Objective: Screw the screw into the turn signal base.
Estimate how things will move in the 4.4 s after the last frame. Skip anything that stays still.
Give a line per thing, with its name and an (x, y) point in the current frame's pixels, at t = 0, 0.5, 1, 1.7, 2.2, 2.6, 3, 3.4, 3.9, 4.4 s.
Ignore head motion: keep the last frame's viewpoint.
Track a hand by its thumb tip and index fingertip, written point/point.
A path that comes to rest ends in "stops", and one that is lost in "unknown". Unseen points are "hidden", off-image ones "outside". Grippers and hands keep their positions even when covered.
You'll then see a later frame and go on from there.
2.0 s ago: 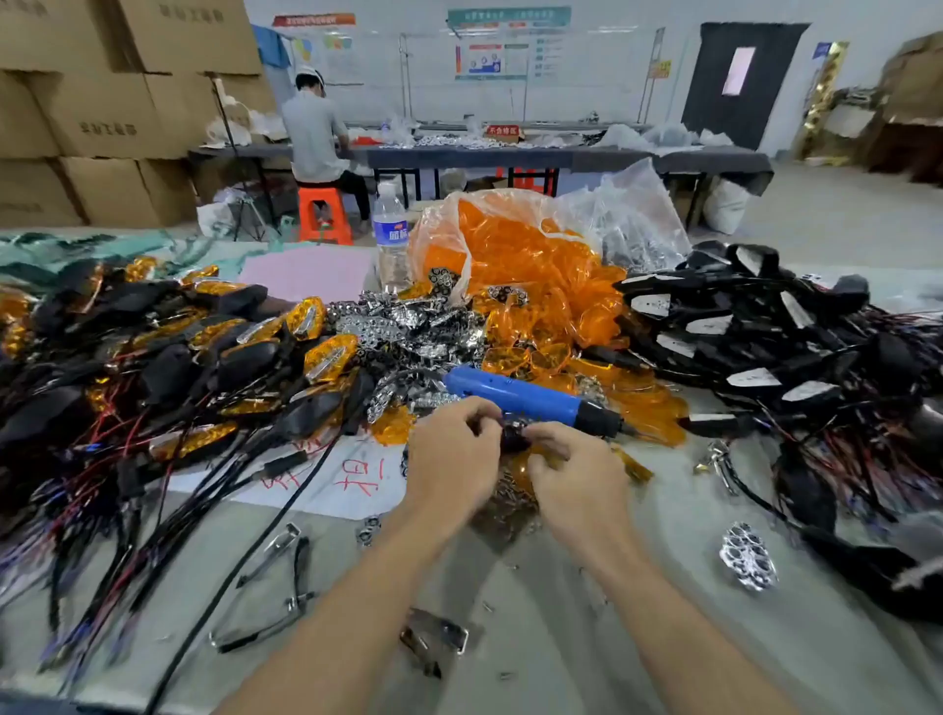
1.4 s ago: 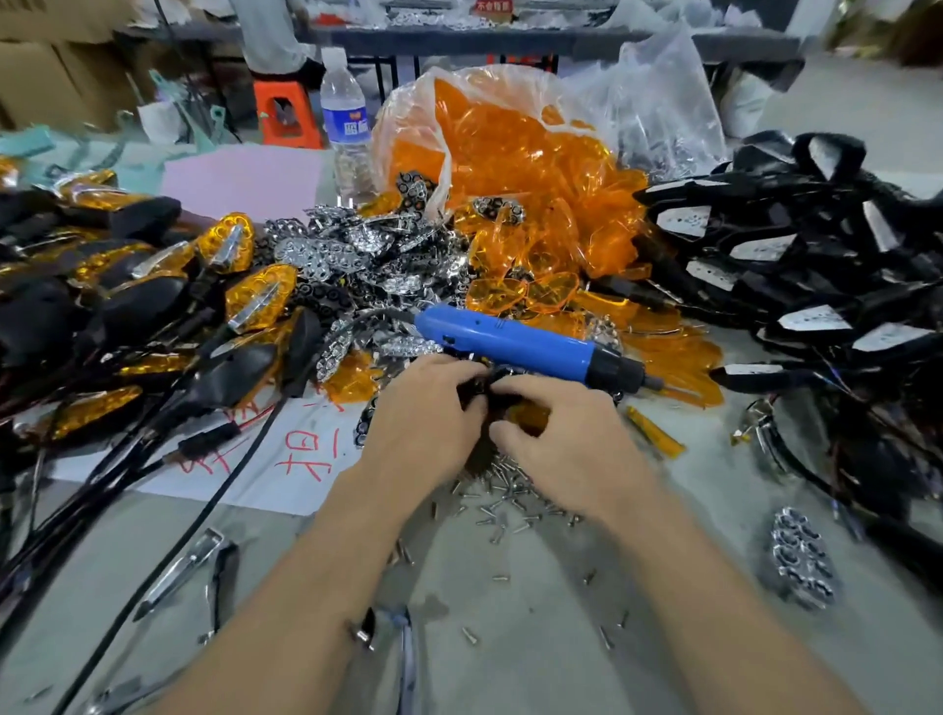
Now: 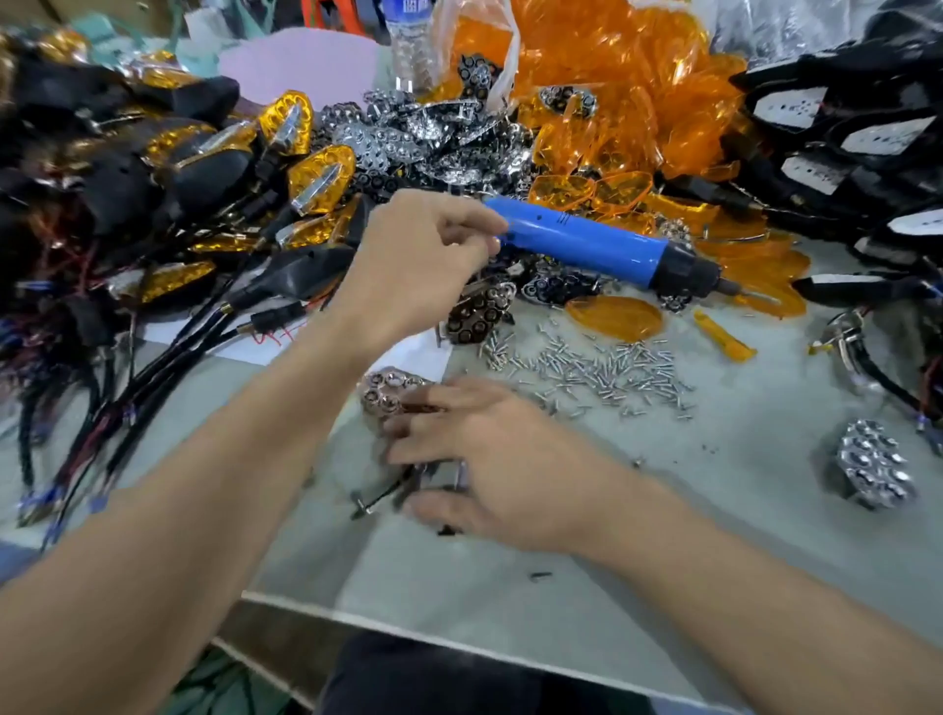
amber lens cover: (614, 315) (613, 312) (612, 310) (629, 277) (617, 259) (600, 249) (593, 259) (580, 272) (584, 281) (573, 286)
chrome trim strip: (386, 494) (554, 251) (576, 263) (584, 269) (588, 245) (585, 264) (606, 269) (603, 257) (594, 275) (575, 286)
chrome trim strip: (457, 479) (559, 359) stops
chrome multi-hole reflector: (393, 392) (508, 291) hidden hidden hidden hidden hidden hidden hidden hidden
left hand: (476, 238)/(504, 225) (496, 331)/(492, 273) (577, 263)/(580, 229) (592, 255)/(597, 228) (587, 254)/(593, 232) (607, 267)/(605, 230) (582, 258)/(594, 211) (567, 258)/(559, 214) (561, 269)/(580, 234) (562, 268)/(571, 222)
right hand: (398, 501)/(386, 462) (574, 272)/(550, 285) (618, 308)/(621, 290) (595, 308)/(629, 269) (599, 303)/(603, 231) (578, 301)/(577, 259) (581, 291)/(591, 262) (620, 268)/(617, 236) (615, 282)/(612, 253) (598, 283)/(590, 257)

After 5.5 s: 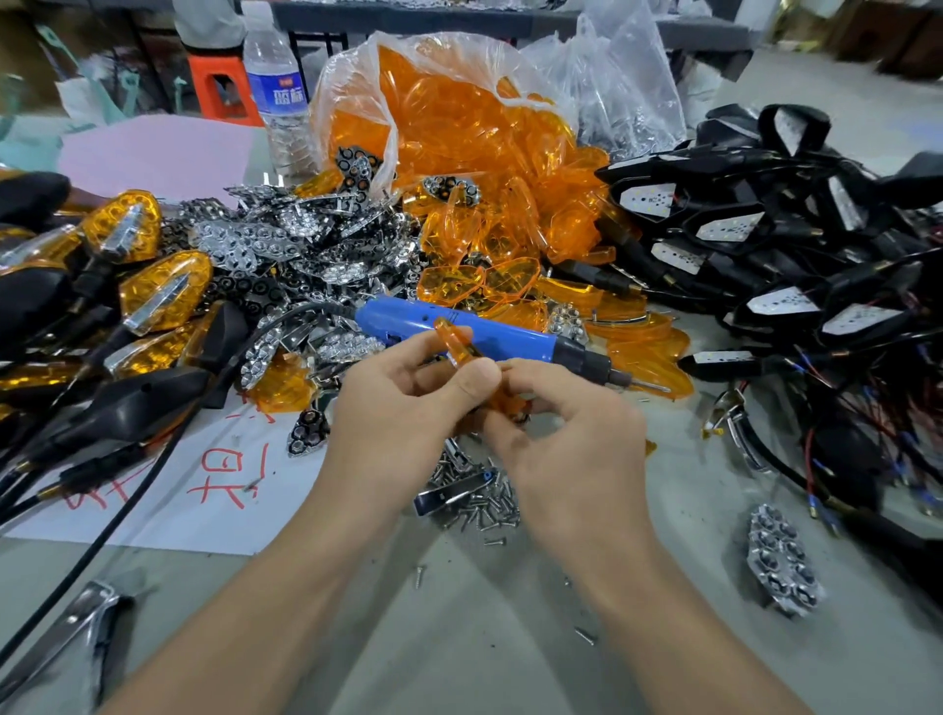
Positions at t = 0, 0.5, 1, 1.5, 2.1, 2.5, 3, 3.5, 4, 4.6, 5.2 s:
amber lens cover: (474, 369) (433, 350) (517, 450) (533, 420) (520, 423) (531, 565) stops
chrome trim strip: hidden (436, 358) (514, 455) (534, 425) hidden hidden hidden hidden hidden hidden (538, 566)
black turn signal base with cable: (728, 364) (727, 365) (727, 365) (726, 366) (580, 329) (501, 382) (450, 369) (326, 326) (372, 368) (415, 398) (423, 395)
chrome multi-hole reflector: hidden hidden hidden hidden hidden hidden hidden (481, 397) (481, 397) (486, 400) (506, 412)
left hand: (487, 365)/(492, 344) (396, 332)/(438, 330) (510, 420)/(531, 406) (490, 389)/(516, 373) (501, 395)/(509, 373) (483, 369)/(498, 356) (429, 339)/(447, 353) (301, 299)/(328, 302) (374, 315)/(399, 323) (419, 360)/(445, 358) (430, 361)/(455, 361)
right hand: (484, 411)/(478, 392) (631, 371)/(646, 288) (631, 358)/(633, 407) (731, 392)/(747, 332) (572, 362)/(562, 337) (475, 407)/(478, 357) (470, 422)/(476, 426) (564, 387)/(548, 387) (488, 398)/(491, 432) (534, 418)/(509, 375) (529, 404)/(512, 395)

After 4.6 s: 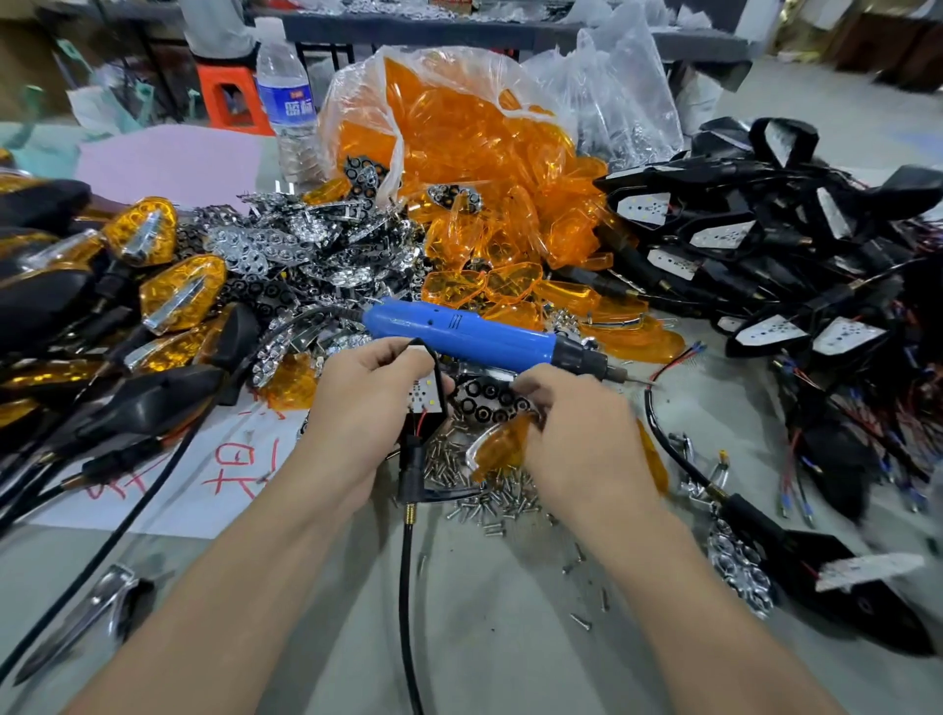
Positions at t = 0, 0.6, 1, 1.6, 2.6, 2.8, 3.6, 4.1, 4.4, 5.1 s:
black turn signal base with cable: (420, 395) (428, 392) (440, 413) (456, 444) (479, 407) (484, 408) (472, 398) (454, 434) stops
chrome multi-hole reflector: (488, 398) (506, 407) (486, 394) (467, 426) (484, 386) (495, 386) (526, 355) (509, 375) (457, 425) (458, 419)
left hand: (424, 360)/(448, 358) (435, 361)/(458, 360) (462, 373)/(481, 373) (459, 364)/(492, 391) (455, 423)/(504, 354) (471, 407)/(508, 349) (470, 386)/(493, 358) (455, 389)/(475, 384) (464, 385)/(474, 389) (468, 378)/(484, 376)
right hand: (533, 416)/(509, 375) (528, 402)/(512, 392) (511, 381)/(513, 407) (466, 404)/(491, 422) (458, 423)/(494, 396) (466, 419)/(495, 401) (542, 381)/(535, 361) (521, 401)/(529, 377) (478, 438)/(482, 421) (464, 426)/(465, 391)

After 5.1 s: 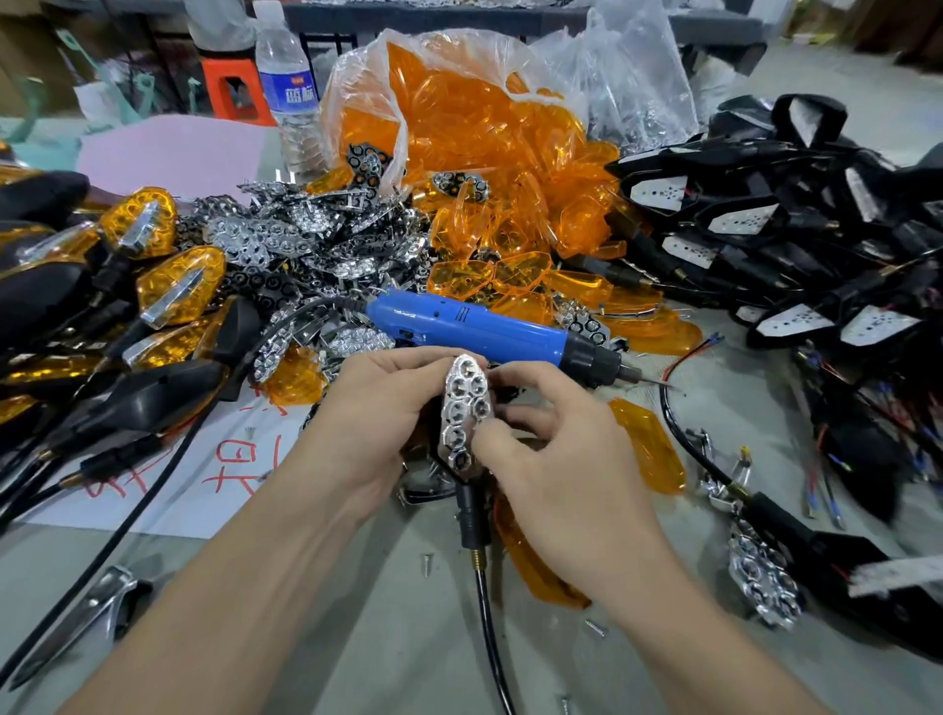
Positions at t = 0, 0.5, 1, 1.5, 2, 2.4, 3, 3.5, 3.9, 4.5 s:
amber lens cover: (536, 557) (536, 557) (536, 557) (536, 557) (536, 557) (536, 557) (570, 510) (542, 377) (529, 392) (498, 361)
chrome trim strip: hidden hidden hidden hidden hidden hidden (564, 522) (529, 375) (529, 410) hidden
black turn signal base with cable: (464, 427) (488, 411) (485, 407) (486, 412) (496, 406) (488, 396) (462, 394) (472, 401) (476, 404) (468, 390)
chrome multi-hole reflector: (464, 414) (485, 397) (480, 392) (480, 398) (492, 393) (483, 381) (459, 382) (468, 391) (473, 394) (465, 380)
left hand: (475, 371)/(491, 369) (474, 345)/(506, 346) (468, 364)/(498, 344) (459, 352)/(497, 342) (473, 372)/(507, 338) (491, 366)/(510, 350) (451, 369)/(470, 336) (471, 379)/(487, 346) (478, 381)/(494, 347) (466, 366)/(480, 332)
right hand: (471, 421)/(472, 384) (485, 414)/(500, 390) (483, 402)/(473, 375) (482, 416)/(479, 378) (492, 407)/(479, 389) (489, 386)/(490, 393) (551, 486)/(541, 455) (566, 397)/(560, 341) (524, 394)/(538, 327) (507, 410)/(507, 337)

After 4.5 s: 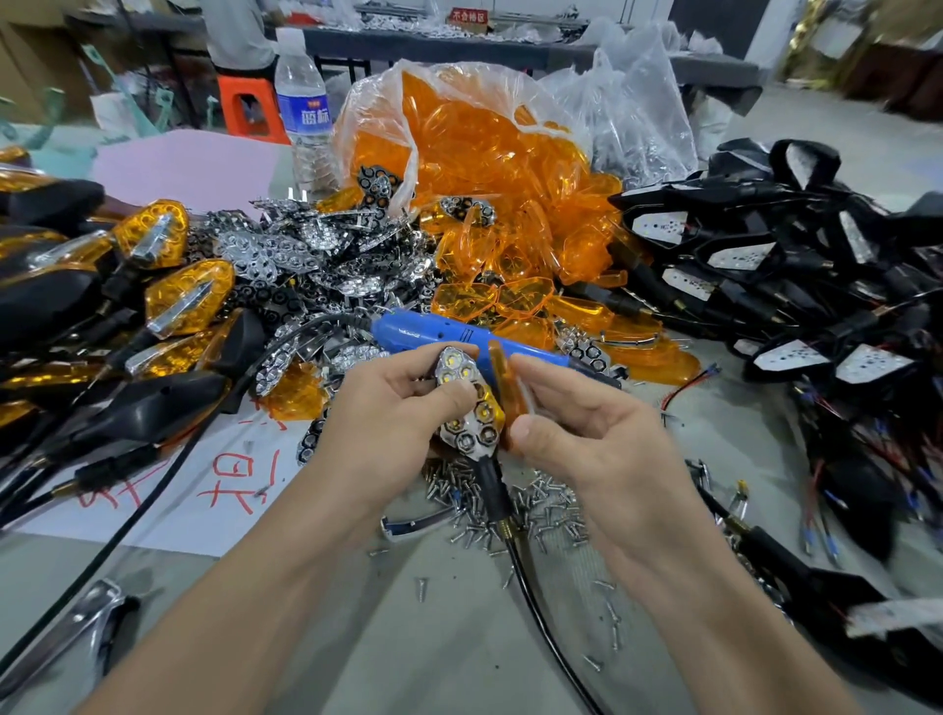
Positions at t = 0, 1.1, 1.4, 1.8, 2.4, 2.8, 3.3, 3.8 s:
amber lens cover: (505, 391) (496, 400) (486, 412) (513, 403) (504, 406) (512, 418) (523, 402) (526, 408)
chrome trim strip: hidden (512, 413) (504, 431) (533, 413) (527, 418) (516, 426) (502, 415) (486, 422)
black turn signal base with cable: (469, 413) (499, 424) (492, 434) (495, 417) (489, 424) (524, 427) (548, 402) (547, 402)
left hand: (467, 389)/(483, 356) (470, 413)/(496, 360) (482, 392)/(492, 366) (497, 394)/(503, 334) (495, 421)/(484, 356) (473, 370)/(502, 370) (471, 353)/(515, 353) (468, 365)/(518, 375)
right hand: (506, 435)/(509, 363) (492, 450)/(490, 370) (477, 464)/(484, 385) (484, 447)/(515, 400) (478, 449)/(508, 408) (463, 448)/(493, 363) (486, 428)/(493, 374) (482, 441)/(495, 373)

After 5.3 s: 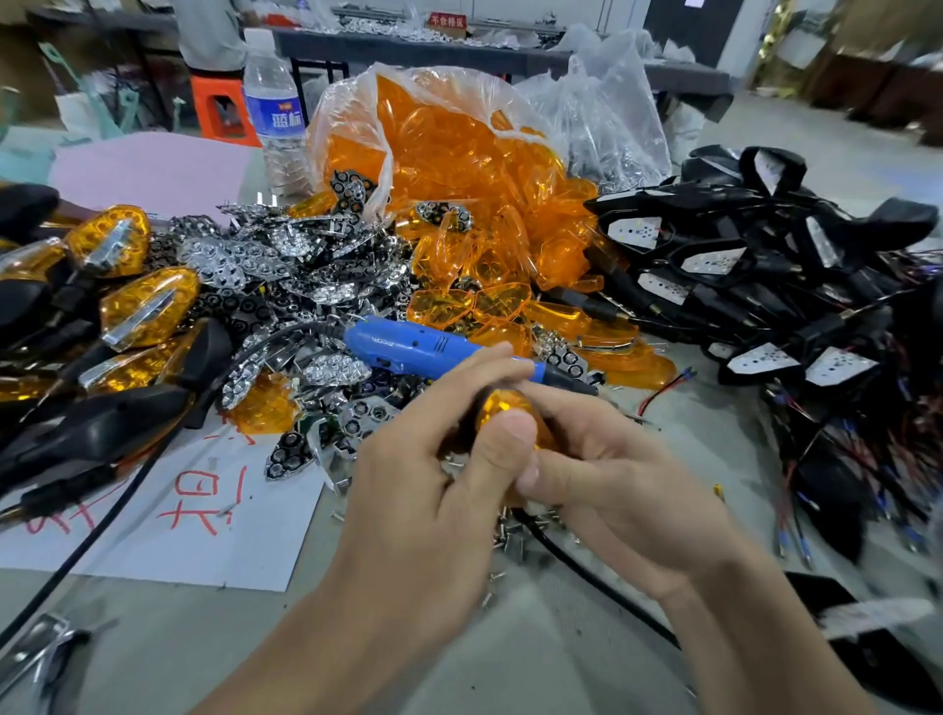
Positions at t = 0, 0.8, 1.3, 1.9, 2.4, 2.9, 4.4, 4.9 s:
amber lens cover: (513, 416) (595, 371) (554, 384) (480, 451) (487, 458) (481, 400) (378, 358) hidden
chrome trim strip: hidden (578, 369) (522, 381) (473, 448) (478, 453) (466, 385) hidden hidden
black turn signal base with cable: (498, 413) (576, 377) (555, 366) (483, 411) (486, 413) (506, 377) (375, 323) hidden
left hand: (540, 417)/(545, 375) (423, 396)/(429, 340) (420, 357)/(406, 324) (488, 395)/(523, 362) (484, 398)/(521, 379) (527, 442)/(506, 331) (370, 357)/(374, 327) unknown
right hand: (500, 453)/(469, 430) (599, 365)/(587, 359) (531, 419)/(566, 369) (475, 422)/(468, 363) (477, 437)/(471, 375) (506, 413)/(492, 357) (479, 498)/(471, 497) (468, 477)/(475, 484)

